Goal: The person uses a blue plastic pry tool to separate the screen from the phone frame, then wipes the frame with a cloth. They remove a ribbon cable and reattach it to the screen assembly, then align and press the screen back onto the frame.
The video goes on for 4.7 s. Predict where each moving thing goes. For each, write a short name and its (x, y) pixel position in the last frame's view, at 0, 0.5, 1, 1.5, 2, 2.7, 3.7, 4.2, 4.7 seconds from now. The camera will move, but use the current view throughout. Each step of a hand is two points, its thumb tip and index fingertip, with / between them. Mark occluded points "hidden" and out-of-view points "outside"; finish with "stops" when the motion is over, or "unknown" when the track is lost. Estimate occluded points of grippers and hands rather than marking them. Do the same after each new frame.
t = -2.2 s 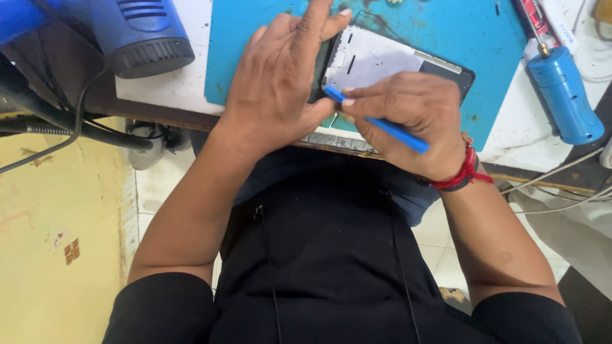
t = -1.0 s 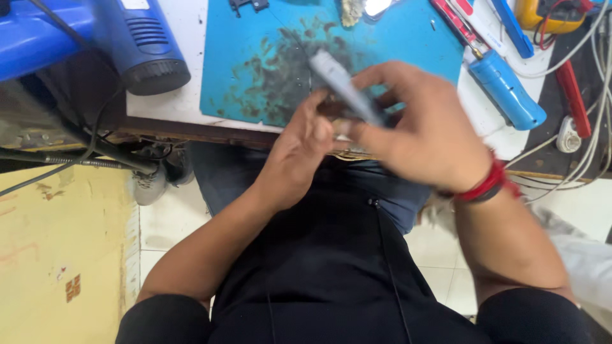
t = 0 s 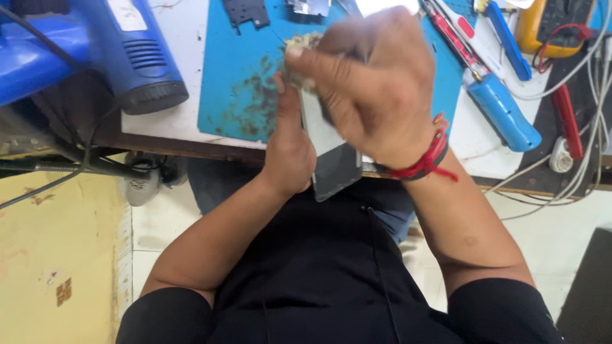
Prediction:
silver and black phone frame: (327, 132) (324, 129) (323, 111) (325, 111) (337, 100) (286, 85) (279, 90) stops
dirty crumpled cloth wad: (302, 55) (340, 61) (454, 42) (311, 74) (320, 67) (334, 135) (337, 145) (393, 114) (345, 145)
left hand: (270, 87)/(324, 57) (274, 88)/(349, 92) (255, 72)/(359, 70) (281, 70)/(349, 64) (283, 54)/(358, 49) (195, 73)/(302, 50) (179, 89)/(288, 53) (185, 69)/(286, 51) (182, 87)/(286, 57)
right hand: (326, 75)/(314, 52) (345, 64)/(340, 52) (469, 29)/(468, 29) (329, 93)/(325, 76) (341, 112)/(335, 95) (335, 157)/(337, 152) (329, 147)/(334, 150) (394, 120)/(400, 122) (347, 153)/(353, 149)

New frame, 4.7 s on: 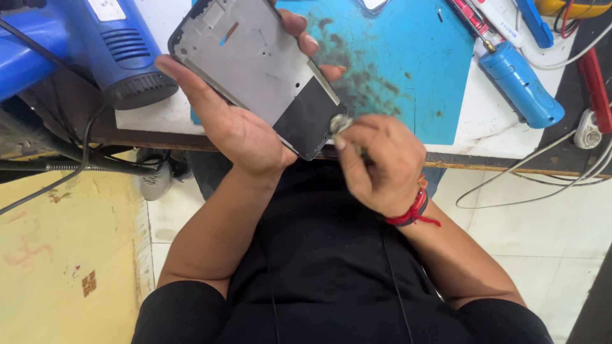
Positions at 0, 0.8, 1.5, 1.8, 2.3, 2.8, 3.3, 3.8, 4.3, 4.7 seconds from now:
silver and black phone frame: (258, 71) (218, 44) (340, 117) (593, 94) (380, 97) (383, 93) (383, 93) (383, 93) (383, 93) (373, 93)
blue plastic pry tool: (533, 17) (533, 17) (533, 17) (533, 17) (533, 17) (432, 82) (340, 141) (366, 153) (399, 87) (382, 77)
dirty crumpled cloth wad: (339, 125) (394, 84) hidden hidden hidden hidden hidden hidden hidden hidden
left hand: (155, 69)/(265, 29) (121, 83)/outside (357, 187)/(336, 158) (402, 244)/(430, 196) (355, 179)/(357, 148) (308, 134)/(306, 113) (330, 147)/(330, 134) (320, 143)/(317, 143) (328, 108)/(301, 100) (347, 133)/(321, 75)
right hand: (342, 134)/(348, 129) (400, 88)/(400, 80) (373, 104)/(339, 104) outside/(595, 25) (392, 74)/(395, 65) unknown

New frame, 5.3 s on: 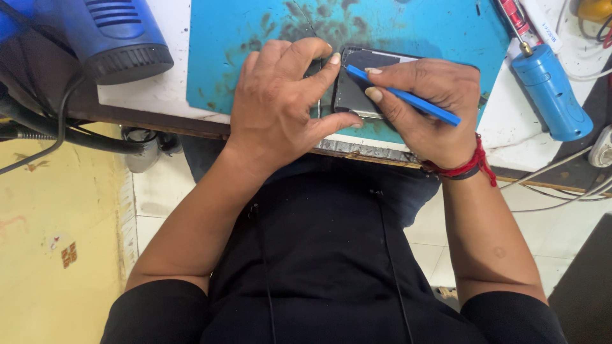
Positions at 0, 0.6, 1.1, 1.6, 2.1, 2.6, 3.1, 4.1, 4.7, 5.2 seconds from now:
blue plastic pry tool: (403, 95) (404, 87) (407, 85) (401, 84) (404, 91) (397, 91) (400, 94) (416, 72) (405, 78) (405, 82)
left hand: (357, 127)/(333, 63) (357, 128)/(335, 62) (355, 128)/(335, 61) (353, 129)/(335, 62) (355, 128)/(335, 61) (355, 127)/(335, 62) (356, 128)/(335, 62) (353, 111)/(333, 55) stops
right hand: (369, 88)/(375, 76) (373, 81)/(379, 69) (372, 83)/(377, 67) (372, 81)/(378, 65) (367, 86)/(369, 67) (369, 88)/(372, 71) (363, 93)/(368, 74) (380, 62)/(390, 50) (372, 70)/(383, 57) (370, 73)/(379, 61)

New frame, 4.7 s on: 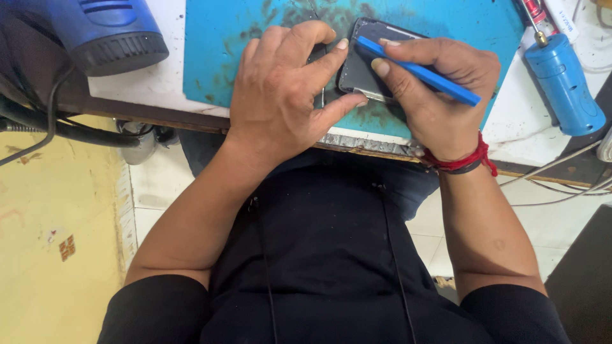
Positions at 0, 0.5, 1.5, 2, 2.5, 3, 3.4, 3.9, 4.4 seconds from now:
blue plastic pry tool: (418, 71) (417, 75) (415, 81) (412, 78) (417, 77) (416, 68) (411, 79) (409, 83) (412, 86)
left hand: (356, 105)/(337, 51) (357, 105)/(339, 51) (357, 106)/(334, 39) (358, 107)/(336, 39) (359, 107)/(335, 37) (357, 106)/(334, 38) (357, 105)/(334, 38) (361, 106)/(342, 29) (361, 106)/(347, 25)
right hand: (380, 61)/(392, 47) (378, 64)/(388, 51) (377, 73)/(385, 58) (376, 69)/(385, 54) (376, 70)/(385, 54) (382, 63)/(391, 48) (376, 74)/(384, 61) (376, 77)/(384, 66) (376, 74)/(382, 60)

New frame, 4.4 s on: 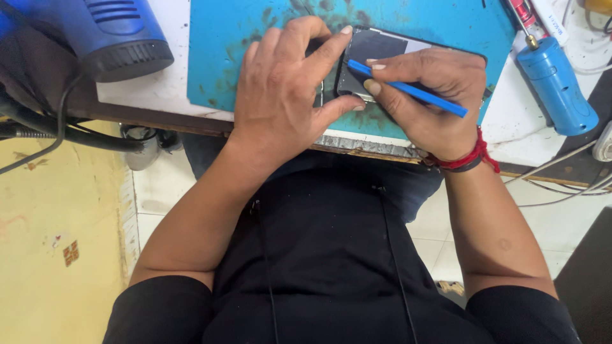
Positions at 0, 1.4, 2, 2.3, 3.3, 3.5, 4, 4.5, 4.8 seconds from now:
blue plastic pry tool: (407, 89) (402, 97) (403, 99) (400, 114) (410, 90) (409, 90) (417, 84) (450, 89) (405, 105)
left hand: (359, 109)/(345, 32) (358, 108)/(344, 30) (358, 106)/(347, 32) (355, 105)/(349, 34) (358, 108)/(347, 34) (358, 108)/(347, 35) (359, 106)/(347, 34) (327, 80)/(315, 83) (347, 111)/(343, 38)
right hand: (373, 78)/(378, 64) (368, 89)/(374, 78) (369, 91)/(378, 80) (364, 102)/(370, 93) (372, 84)/(381, 78) (374, 81)/(383, 72) (383, 75)/(390, 66) (407, 88)/(416, 73) (370, 95)/(379, 82)

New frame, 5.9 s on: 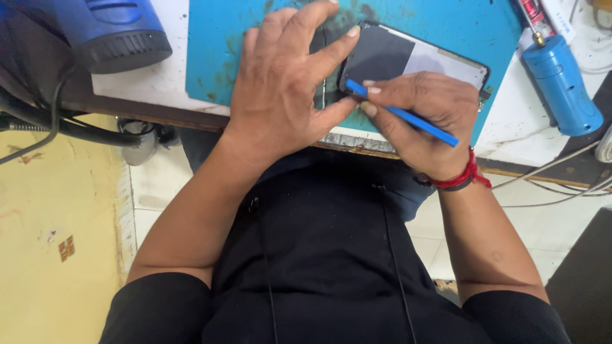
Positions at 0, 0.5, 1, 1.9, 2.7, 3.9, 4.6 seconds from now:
right hand: (367, 103)/(373, 90) (370, 99)/(378, 84) (369, 102)/(376, 90) (375, 85)/(383, 81) (372, 91)/(378, 86) (370, 93)/(377, 87) (370, 98)/(376, 88)

